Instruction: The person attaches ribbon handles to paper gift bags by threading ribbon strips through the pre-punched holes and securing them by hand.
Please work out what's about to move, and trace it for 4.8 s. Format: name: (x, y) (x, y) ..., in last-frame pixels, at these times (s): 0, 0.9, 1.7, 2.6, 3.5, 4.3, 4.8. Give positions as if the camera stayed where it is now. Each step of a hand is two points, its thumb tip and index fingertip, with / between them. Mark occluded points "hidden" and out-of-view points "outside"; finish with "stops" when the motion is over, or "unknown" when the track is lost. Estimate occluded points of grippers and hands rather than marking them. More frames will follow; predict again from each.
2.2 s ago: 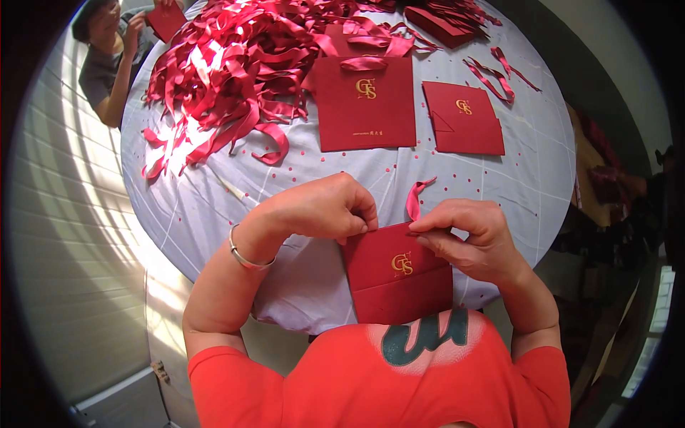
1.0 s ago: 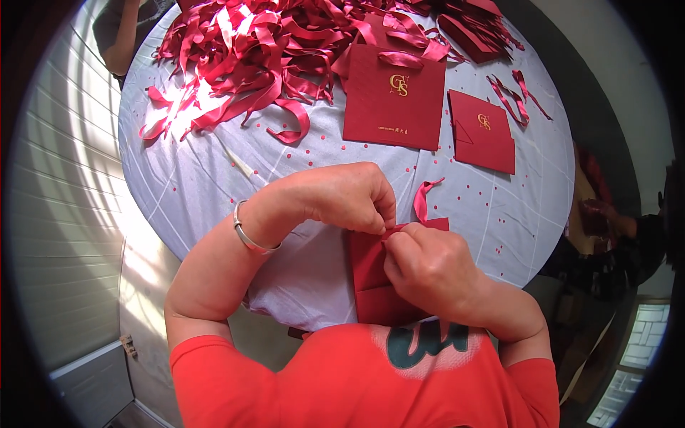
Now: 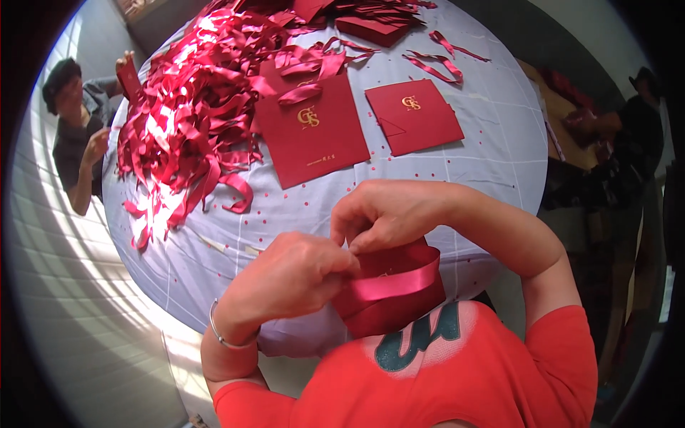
red paper gift bag: (391, 289) (400, 284) (401, 267) (390, 216) (386, 215) (386, 221) (386, 222)
pink satin ribbon: (394, 284) (406, 273) (393, 197) (441, 227) (443, 227) (441, 225) (432, 230)
left hand: (336, 282)/(354, 271) (344, 283)/(358, 276) (338, 245)/(353, 217) (384, 212)/(390, 197) (378, 223)/(390, 199) (407, 212)/(375, 156) unknown
right hand: (356, 250)/(343, 247) (351, 236)/(343, 220) (432, 217)/(427, 212) (467, 237)/(470, 228) (473, 237)/(472, 226) (472, 235)/(480, 229) (462, 243)/(467, 236)

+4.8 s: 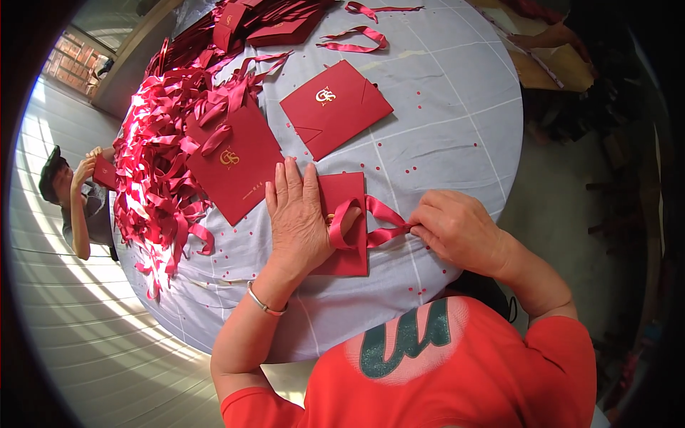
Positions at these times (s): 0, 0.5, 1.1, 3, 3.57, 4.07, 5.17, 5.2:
red paper gift bag: (335, 227) (336, 227) (333, 226) (374, 254) (374, 262) (371, 270) stops
pink satin ribbon: (387, 223) (391, 221) (403, 225) (299, 197) stops
pink satin ribbon: (358, 40) (358, 40) (358, 40) (338, 43) (331, 36) (388, 127) (383, 139) (384, 138)
right hand: (418, 231)/(420, 223) (427, 229)/(433, 222) (449, 227)/(456, 221) (347, 47)/(347, 42) (330, 42)/(336, 43) (399, 208)/(393, 201) (387, 226)/(383, 223) (385, 226)/(382, 224)

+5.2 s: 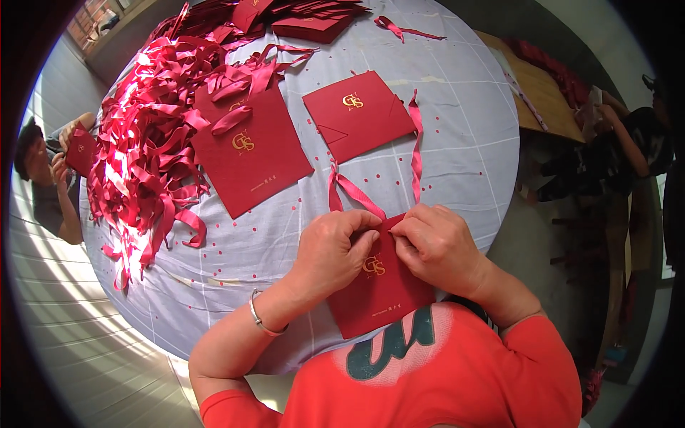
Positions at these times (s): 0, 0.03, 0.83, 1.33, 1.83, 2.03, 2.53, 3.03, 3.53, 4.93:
red paper gift bag: (380, 282) (380, 282) (387, 288) (391, 292) (384, 289) stops
pink satin ribbon: (416, 155) (417, 155) (421, 152) (410, 238) (401, 236) (397, 227) (400, 226) (398, 225) (396, 227) (425, 209)
left hand: (375, 234)/(374, 222) (375, 234)/(374, 222) (384, 245)/(383, 233) (386, 255)/(390, 243) (381, 250)/(373, 237) (377, 251)/(369, 237) (377, 251)/(369, 232) (377, 252)/(370, 232) (378, 252)/(371, 231) (380, 241)/(366, 235)
right hand: (402, 238)/(401, 235) (400, 238)/(401, 236) (392, 221)/(401, 219) (391, 241)/(415, 233) (372, 220)/(383, 220) (357, 168)/(363, 170) (353, 148)/(357, 154) (346, 170)/(361, 171) (344, 165)/(357, 164) (440, 208)/(451, 179)

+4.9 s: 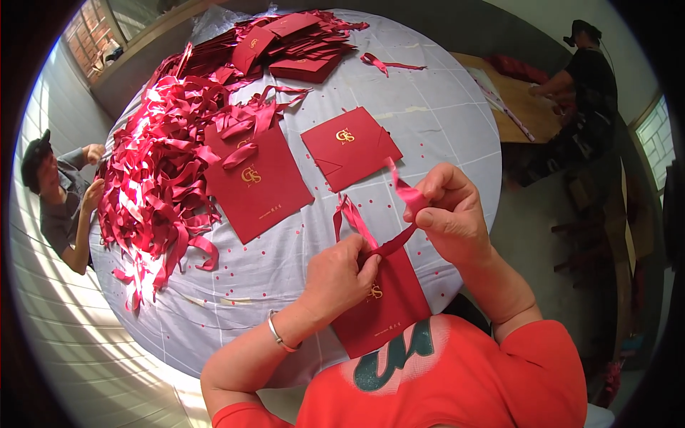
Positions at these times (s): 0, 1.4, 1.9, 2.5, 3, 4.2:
red paper gift bag: (382, 300) (375, 307) (372, 304) (362, 312) (359, 314) (359, 332)
pink satin ribbon: (407, 219) (392, 282) (397, 283) (349, 234) (350, 233) (373, 265)
left hand: (376, 258)/(363, 255) (348, 268)/(362, 254) (333, 277)/(346, 269) (332, 276)/(346, 270) (335, 274)/(346, 271) (325, 282)/(333, 275)
right hand: (419, 217)/(427, 192) (377, 254)/(375, 246) (377, 259)/(378, 252) (365, 283)/(356, 276) (359, 283)/(352, 280) (345, 297)/(343, 292)

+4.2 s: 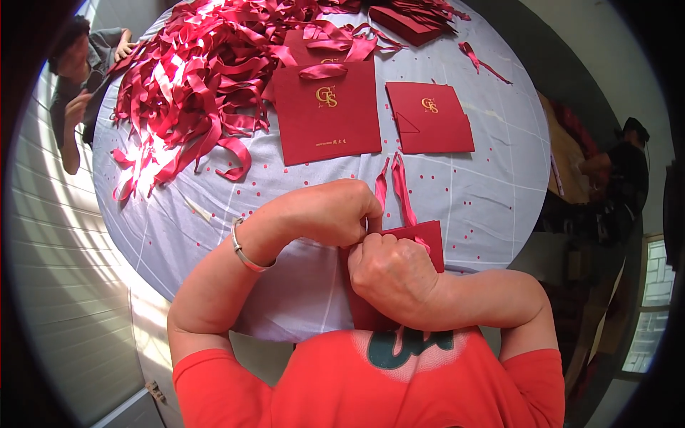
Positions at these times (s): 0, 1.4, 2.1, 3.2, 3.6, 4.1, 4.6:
red paper gift bag: (375, 304) (396, 283) (397, 280) (410, 283) (409, 283) (409, 282) (401, 275)
pink satin ribbon: (417, 241) (396, 284) (402, 267) (415, 276) (411, 278) (418, 248) (401, 238)
left hand: (361, 239)/(369, 234) (367, 257)/(378, 254) (362, 249)/(368, 248) (378, 263)/(386, 262) (366, 259)/(372, 259) (353, 257)/(365, 247) (358, 223)/(358, 215)
right hand: (375, 263)/(376, 257) (424, 261)/(423, 254) (441, 255)/(435, 251) (379, 256)/(359, 240) (376, 252)/(363, 235) (384, 183)/(379, 172) (419, 169)/(422, 166)

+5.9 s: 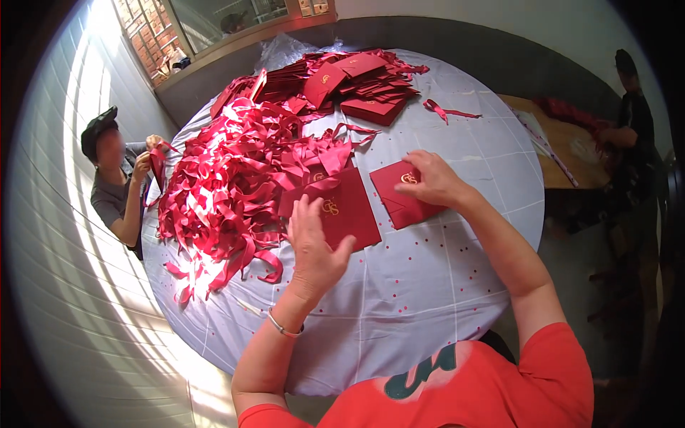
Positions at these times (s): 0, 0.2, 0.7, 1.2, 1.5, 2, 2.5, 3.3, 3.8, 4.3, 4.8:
red paper gift bag: (407, 193) (407, 192) (416, 222) (418, 296) (417, 298) (413, 314) (419, 322) (420, 325) (416, 327) (417, 331) (426, 327)
pink satin ribbon: hidden hidden (427, 161) (427, 161) (426, 178) (454, 191) (457, 206) (459, 221) (460, 228) (460, 228) (465, 280)
left hand: (348, 239)/(319, 200) (357, 257)/(338, 211) (349, 245)/(340, 210) (387, 284)/(390, 269) (386, 283)/(390, 269) (380, 295)/(387, 277) (406, 295)/(403, 285) (411, 293)/(421, 287) (410, 294)/(416, 288) (410, 293)/(414, 288) (419, 294)/(411, 286)
right hand: (400, 190)/(405, 159) (416, 219)/(419, 178) (439, 239)/(447, 214) (411, 210)/(416, 193) (430, 201)/(430, 192) (441, 256)/(433, 234) (446, 257)/(447, 255) (438, 287)/(439, 280) (432, 294)/(431, 293) (424, 289)/(426, 283) (419, 278)/(413, 276)

